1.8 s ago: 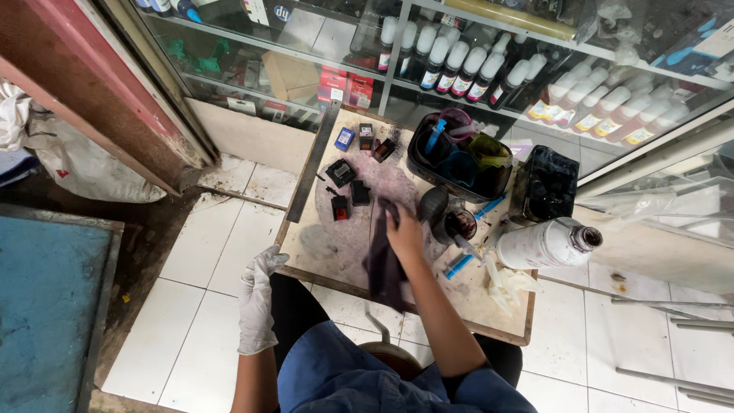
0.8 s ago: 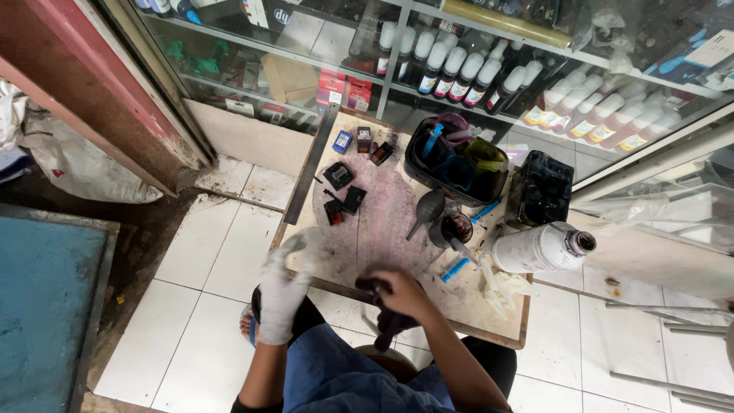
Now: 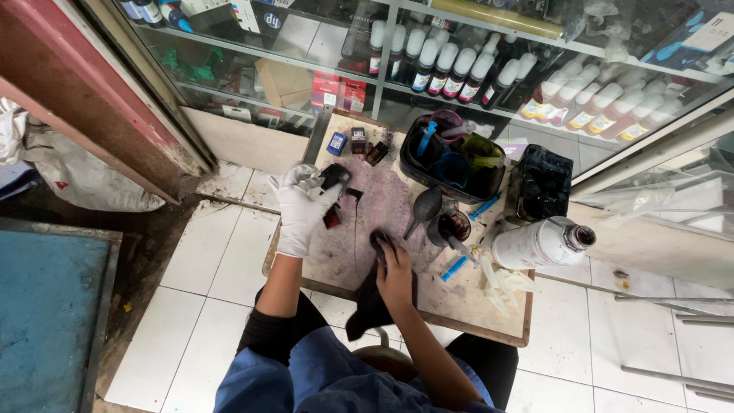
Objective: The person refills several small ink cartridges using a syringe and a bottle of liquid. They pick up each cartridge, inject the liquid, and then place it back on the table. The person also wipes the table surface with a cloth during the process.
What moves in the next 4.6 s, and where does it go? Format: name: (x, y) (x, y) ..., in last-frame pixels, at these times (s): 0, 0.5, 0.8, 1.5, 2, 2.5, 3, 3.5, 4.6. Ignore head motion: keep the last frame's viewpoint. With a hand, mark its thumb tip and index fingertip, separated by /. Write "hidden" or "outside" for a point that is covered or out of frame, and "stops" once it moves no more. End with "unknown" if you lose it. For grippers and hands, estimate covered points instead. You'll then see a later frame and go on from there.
dark purple cloth: (374, 293) (362, 235) (365, 239) (399, 243) (379, 221) (365, 250) (378, 296) (400, 307) (399, 287)
black ink cartridge: (342, 189) (320, 184) (315, 190) (313, 205) (312, 207) (309, 214) (308, 217) (342, 212) (361, 181)
left hand: (348, 195)/(324, 179) (317, 190)/(309, 188) (312, 198)/(310, 199) (308, 216)/(307, 217) (308, 221)/(306, 220) (306, 228)/(302, 223) (303, 231)/(298, 226) (345, 223)/(332, 220) (399, 244)/(384, 224)
right hand: (383, 263)/(379, 241) (345, 204)/(339, 178) (346, 208)/(339, 208) (402, 209)/(395, 212) (370, 190)/(369, 171) (354, 226)/(339, 202) (369, 284)/(354, 262) (414, 300)/(394, 278) (407, 271)/(410, 251)

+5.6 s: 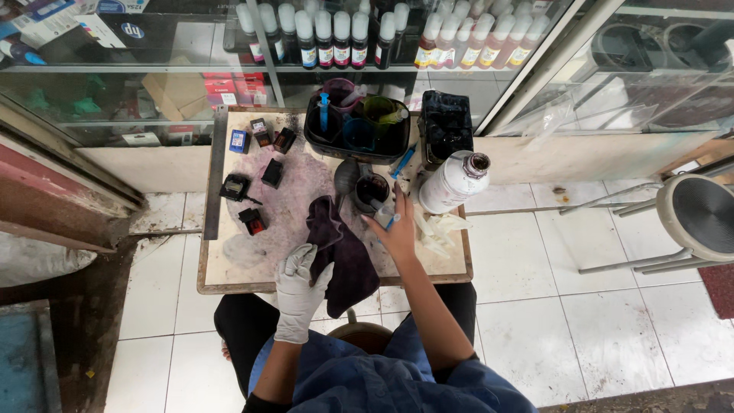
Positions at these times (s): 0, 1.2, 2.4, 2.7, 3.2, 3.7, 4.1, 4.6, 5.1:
dark purple cloth: (341, 255) (342, 260) (367, 239) (364, 243) (355, 252) (346, 253) (338, 255) (343, 272) (311, 251)
small ink-stained cup: (370, 193) (397, 185) (405, 187) (403, 184) (396, 182) (384, 188) stops
clear syringe: (383, 212) (409, 202) (418, 211) (416, 210) (410, 204) (397, 205) stops
left hand: (334, 271)/(317, 253) (333, 251)/(330, 243) (392, 214)/(385, 197) (390, 228)/(384, 212) (373, 239)/(371, 232) (347, 242)/(348, 246) (299, 244)/(296, 237) (339, 271)/(331, 249) (301, 267)/(294, 264)
right hand: (365, 220)/(398, 189) (387, 202)/(417, 176) (392, 206)/(424, 179) (390, 204)/(421, 177) (385, 199)/(416, 171) (373, 203)/(406, 171) (356, 267)/(373, 246) (355, 278)/(353, 268) (374, 271)/(371, 266)

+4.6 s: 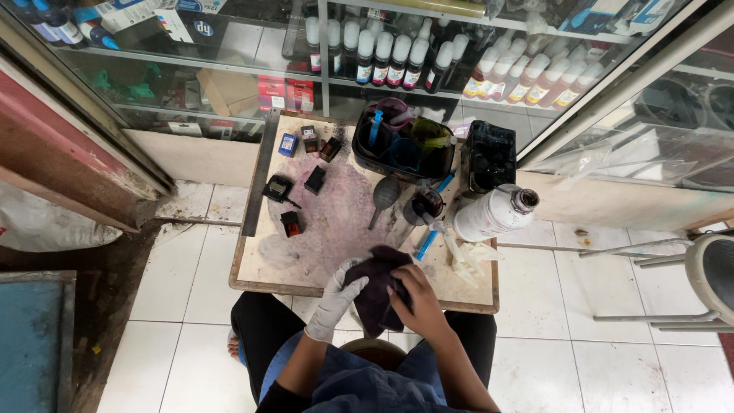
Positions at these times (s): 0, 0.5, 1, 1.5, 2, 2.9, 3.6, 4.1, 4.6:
dark purple cloth: (376, 287) (347, 262) (369, 279) (414, 336) (379, 277) (350, 261) (369, 282) (398, 276) (388, 250)
dark rubber bulb blower: (385, 193) (385, 193) (385, 193) (385, 193) (385, 193) (385, 193) (385, 193) (337, 228) (339, 232)
left hand: (370, 285)/(365, 262) (335, 276)/(330, 272) (345, 282)/(347, 273) (313, 287)/(324, 272) (277, 279)/(302, 245) (254, 271)/(250, 256) (294, 269)/(289, 259) (356, 262)/(345, 236) (354, 255)/(330, 230)
right hand: (390, 295)/(389, 284) (410, 290)/(407, 285) (396, 300)/(405, 302) (468, 322)/(459, 308) (391, 287)/(395, 275) (328, 265)/(315, 247) (366, 281)/(363, 286) (381, 262)/(387, 254) (376, 282)/(380, 262)

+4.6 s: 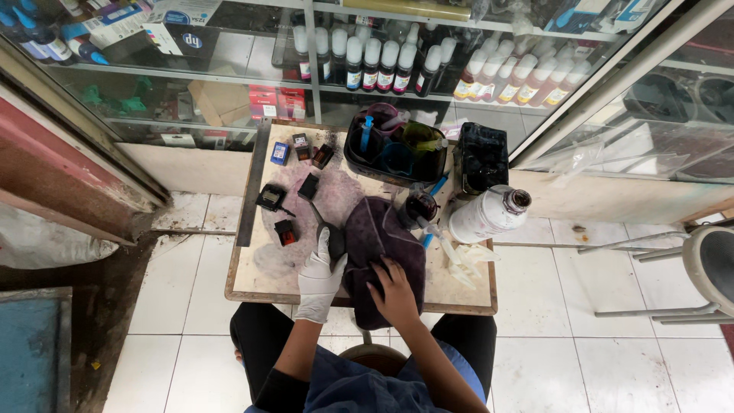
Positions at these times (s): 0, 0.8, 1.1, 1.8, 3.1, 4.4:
white plastic bottle: (487, 215) (488, 216) (491, 210) (494, 212) (494, 199) (491, 190)
right hand: (371, 288)/(375, 268) (466, 231)/(528, 206) (476, 236)/(497, 189) (485, 230)/(469, 192) (483, 202)/(460, 187) (474, 195)/(454, 184)

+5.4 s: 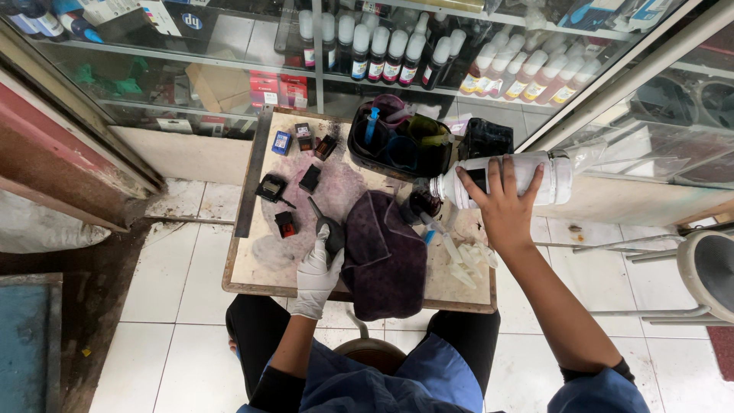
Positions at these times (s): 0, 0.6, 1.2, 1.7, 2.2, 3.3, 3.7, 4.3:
white plastic bottle: (505, 181) (502, 185) (477, 208) (497, 215) stops
dark rubber bulb blower: (331, 235) (331, 235) (331, 235) (329, 234) (332, 232) (308, 243) stops
left hand: (343, 257)/(329, 241) (343, 256)/(327, 240) (343, 256)/(327, 239) (342, 255)/(326, 238) (341, 254)/(326, 229) (438, 216)/(435, 230) stops
right hand: (487, 187)/(462, 173) (489, 188)/(464, 172) (466, 237)/(499, 195) (472, 225)/(535, 207) (475, 236)/(529, 226) (433, 239)/(436, 232) (437, 242)/(438, 239) (441, 244)/(442, 240)

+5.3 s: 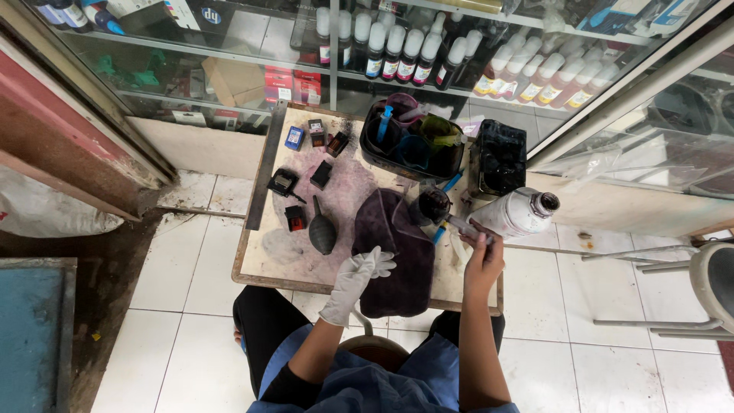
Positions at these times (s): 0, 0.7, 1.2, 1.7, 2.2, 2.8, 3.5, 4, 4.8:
black ink cartridge: (321, 174) (321, 174) (321, 174) (323, 169) (357, 188) (374, 223) (382, 242) (380, 251) (381, 251)
clear syringe: (466, 228) (451, 246) (447, 241) (447, 243) (449, 243) (449, 242) (485, 255) (460, 281) (450, 280)
left hand: (388, 252)/(395, 257) (343, 257)/(343, 254) (337, 238)/(326, 228) (337, 188)/(314, 172) (359, 205)/(345, 189) (387, 242)/(381, 214) (388, 251)/(376, 242) (380, 260)/(371, 254) (378, 257)/(372, 254)
right hand: (490, 242)/(483, 240) (452, 258)/(467, 246) (458, 256)/(454, 249) (455, 264)/(452, 244) (461, 263)/(455, 243) (466, 265)/(454, 245) (541, 291)/(499, 263) (535, 313)/(479, 296) (516, 309)/(463, 294)

